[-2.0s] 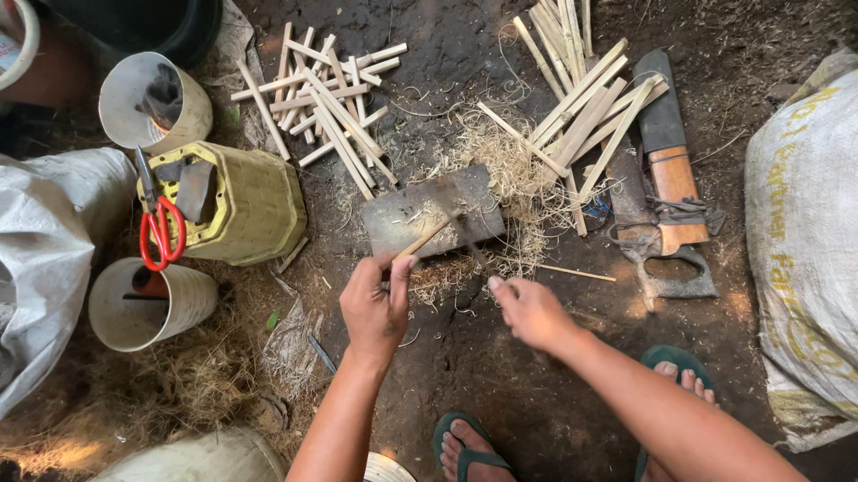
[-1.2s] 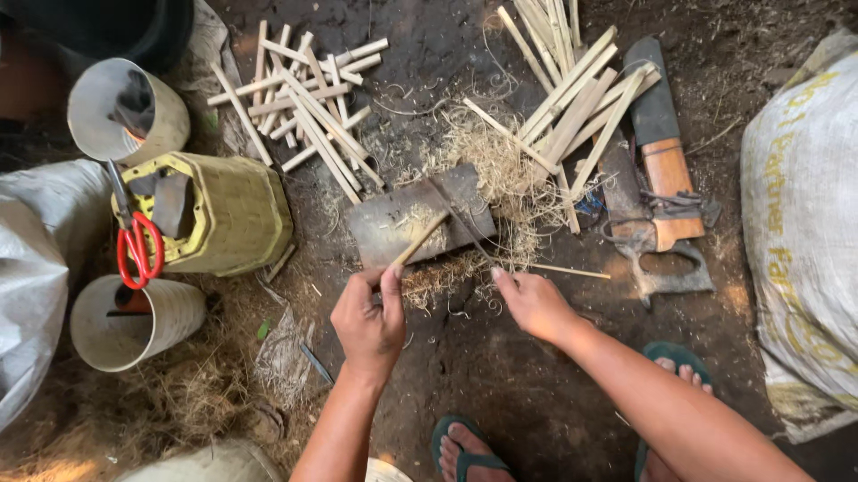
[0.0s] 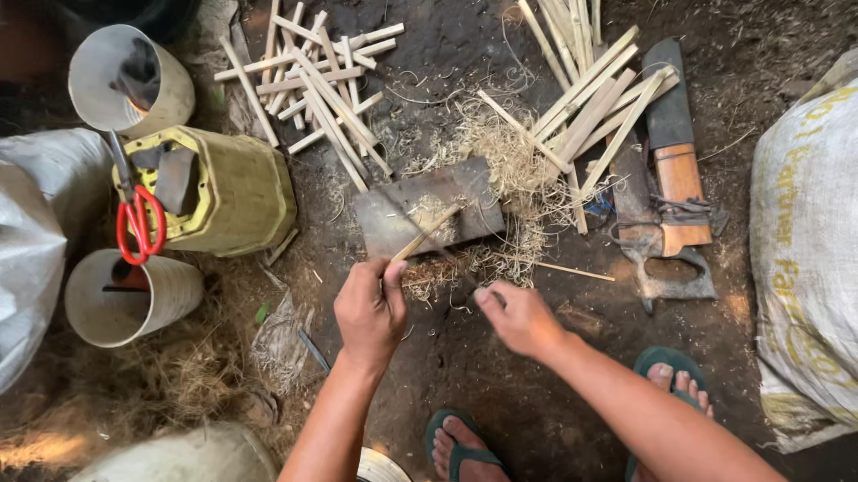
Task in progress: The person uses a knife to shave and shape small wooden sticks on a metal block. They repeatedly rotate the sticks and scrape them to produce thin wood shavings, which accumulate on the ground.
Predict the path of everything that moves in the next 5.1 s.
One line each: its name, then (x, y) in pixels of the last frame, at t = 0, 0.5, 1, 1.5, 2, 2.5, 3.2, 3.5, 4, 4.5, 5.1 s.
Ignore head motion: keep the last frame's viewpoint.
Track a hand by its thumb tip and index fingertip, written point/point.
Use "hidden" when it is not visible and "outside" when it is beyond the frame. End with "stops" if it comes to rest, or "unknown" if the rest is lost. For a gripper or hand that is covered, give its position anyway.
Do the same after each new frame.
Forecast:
long dark-bladed knife: (449, 260) (483, 234) (424, 269) (476, 235) (466, 246) (453, 247) (465, 243) (485, 236) (480, 225) stops
flat pale wooden stick: (421, 237) (410, 242) (423, 237) (422, 237) (425, 257) (428, 238) (426, 240) (429, 242) (430, 232) (430, 236) (423, 235)
left hand: (399, 266)/(388, 267) (383, 263)/(391, 260) (407, 269)/(396, 257) (421, 267)/(411, 260) (410, 271)/(398, 265) (413, 264)/(398, 257) (413, 276)/(398, 269) (404, 274)/(407, 260) (415, 259)/(419, 242) (429, 262)/(432, 248) (421, 266)/(424, 252)
right hand: (483, 294)/(490, 301) (509, 268)/(526, 296) (463, 309)/(469, 319) (495, 269)/(508, 298) (489, 276)/(494, 304) (474, 276)/(488, 301) (486, 280)/(498, 293) (507, 266)/(514, 292) (496, 253)/(508, 285) (494, 251)/(510, 284) (494, 248)/(498, 282)

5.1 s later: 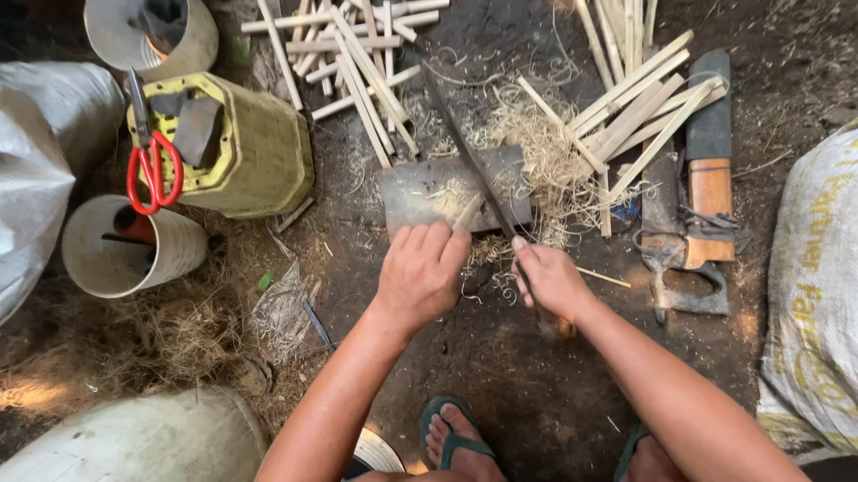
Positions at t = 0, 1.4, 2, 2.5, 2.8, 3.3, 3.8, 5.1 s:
long dark-bladed knife: (501, 214) (503, 238) (505, 234) (491, 243) (461, 277) (506, 234) (514, 233) (449, 285)
flat pale wooden stick: (460, 222) (457, 245) (450, 246) (456, 252) (453, 254) (453, 255) (460, 260) (474, 247)
left hand: (453, 253)/(459, 239) (437, 268)/(425, 259) (425, 271)/(412, 276) (423, 283)/(441, 298) (416, 283)/(431, 276) (418, 284)/(437, 281) (421, 286)/(443, 291) (437, 292)/(449, 294)
right hand: (517, 243)/(516, 278) (521, 271)/(535, 295) (528, 271)/(547, 293) (523, 275)/(539, 293) (505, 302)/(521, 298) (525, 270)/(539, 289) (531, 263)/(550, 272) (496, 311)/(526, 304)

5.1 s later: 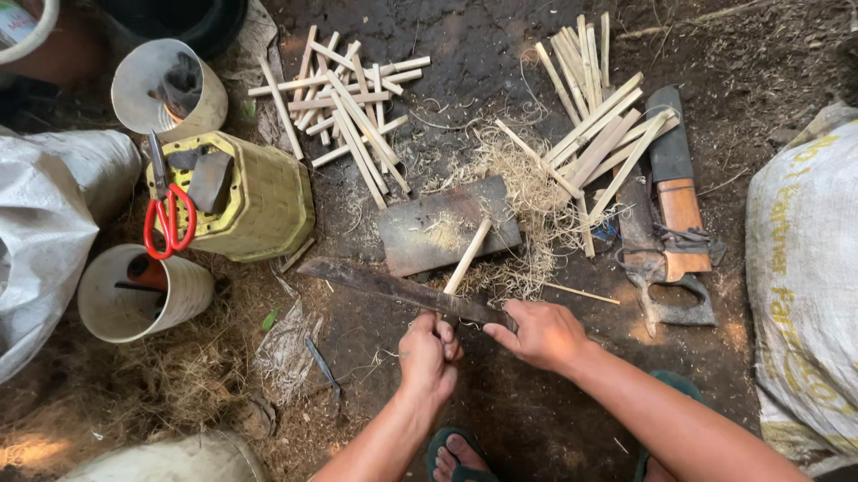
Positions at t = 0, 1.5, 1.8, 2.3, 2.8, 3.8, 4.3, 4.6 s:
long dark-bladed knife: (442, 301) (539, 213) (492, 244) (442, 262) (458, 263) (487, 253) (482, 248) (435, 268)
flat pale wooden stick: (464, 264) (427, 261) (442, 240) (454, 235) (453, 232) (448, 238) stops
left hand: (431, 309)/(443, 310) (395, 242)/(386, 220) (426, 250)/(418, 236) (433, 270)/(430, 254) (433, 273)/(434, 266) (425, 275)/(427, 270) (435, 276)/(432, 260) (421, 276)/(410, 259)
right hand: (489, 324)/(517, 317) (521, 283)/(523, 280) (493, 305)/(497, 308) (481, 305)/(480, 305) (488, 295)/(494, 310) (502, 281)/(507, 296) (497, 283)/(504, 313) (473, 305)/(482, 320)

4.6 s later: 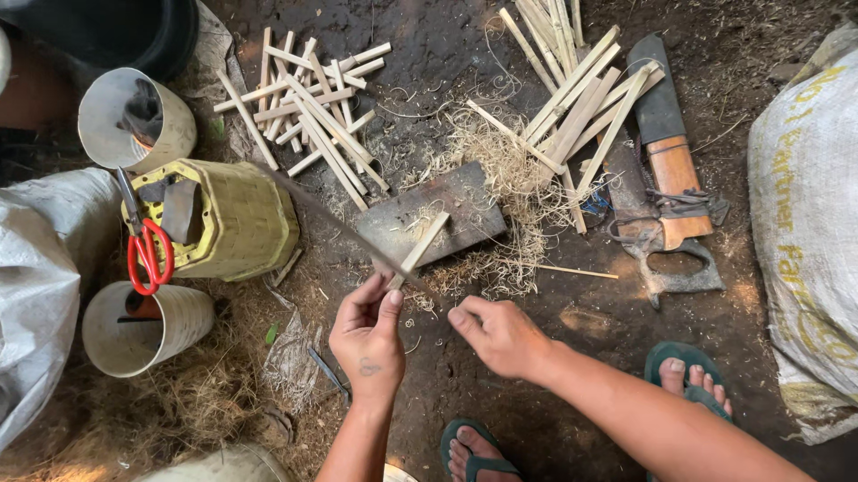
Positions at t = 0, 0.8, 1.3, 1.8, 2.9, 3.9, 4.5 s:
long dark-bladed knife: (413, 278) (410, 276) (401, 280) (434, 251) (456, 254) (451, 255) (443, 255)
left hand: (394, 294)/(383, 276) (392, 298)/(388, 285) (396, 302)/(393, 292) (394, 294)/(388, 278) (389, 299)/(384, 285) (390, 302)/(385, 289) (382, 301)/(379, 290)
right hand: (454, 315)/(469, 326) (453, 318)/(468, 317) (443, 321)/(458, 317) (465, 290)/(481, 304) (477, 283)/(496, 299) (474, 286)/(482, 299) (478, 285)/(492, 294)

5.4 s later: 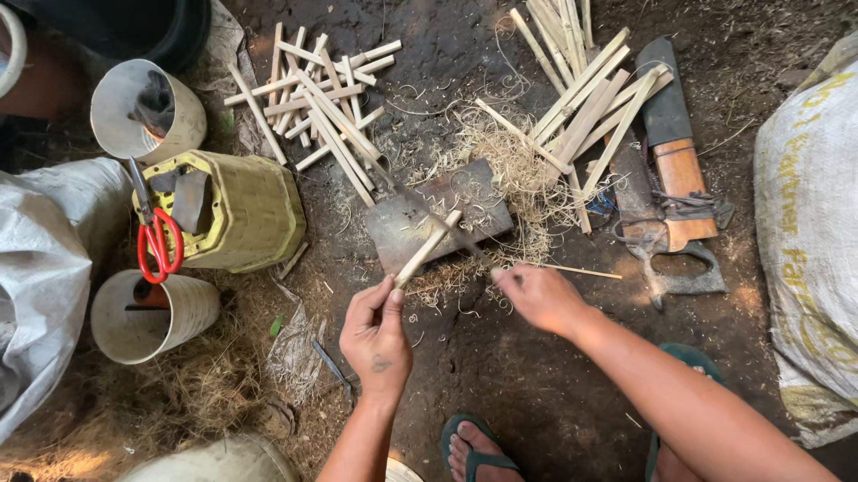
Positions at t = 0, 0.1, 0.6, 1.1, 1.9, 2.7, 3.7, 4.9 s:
long dark-bladed knife: (466, 244) (482, 236) (465, 257) (489, 236) (489, 236) (449, 270) (451, 274) (429, 284)
left hand: (396, 293)/(392, 282) (397, 294)/(394, 283) (397, 293)/(393, 285) (399, 293)/(394, 282) (398, 282)/(398, 280) (395, 282)/(394, 275) (398, 281)/(404, 280) (379, 280)/(393, 291)
right hand: (500, 275)/(513, 289) (503, 263)/(517, 273) (487, 285)/(503, 306) (506, 262)/(516, 271) (504, 262)/(522, 289) (487, 308)/(496, 320) (483, 311)/(489, 318) (467, 320)/(483, 337)

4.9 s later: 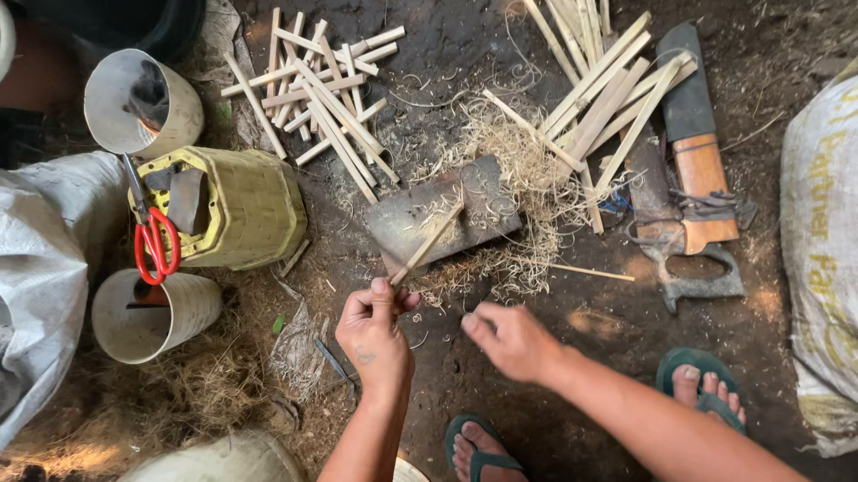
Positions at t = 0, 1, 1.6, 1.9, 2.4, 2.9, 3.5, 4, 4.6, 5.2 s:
long dark-bladed knife: (429, 284) (491, 235) (449, 274) (499, 229) (493, 226) (478, 224) stops
flat pale wooden stick: (425, 246) (426, 246) (428, 245) (427, 259) (438, 251) (504, 264) (504, 245) (489, 255) (466, 264) (434, 228)
left hand: (377, 281)/(392, 292) (383, 282)/(396, 291) (387, 283)/(402, 300) (396, 293)/(405, 309) (385, 319)/(396, 332) (481, 325)/(491, 329) (478, 324)/(487, 313) (481, 326)/(473, 302) (481, 320)/(485, 320) (461, 277)/(463, 274)
right hand: (468, 321)/(485, 337) (510, 267)/(527, 301) (487, 307)/(505, 312) (522, 258)/(548, 274) (511, 241)/(526, 229) (503, 246)/(489, 256) (511, 220)/(489, 233) (485, 226)/(473, 231) (487, 259)/(488, 245) (490, 291)/(484, 291)

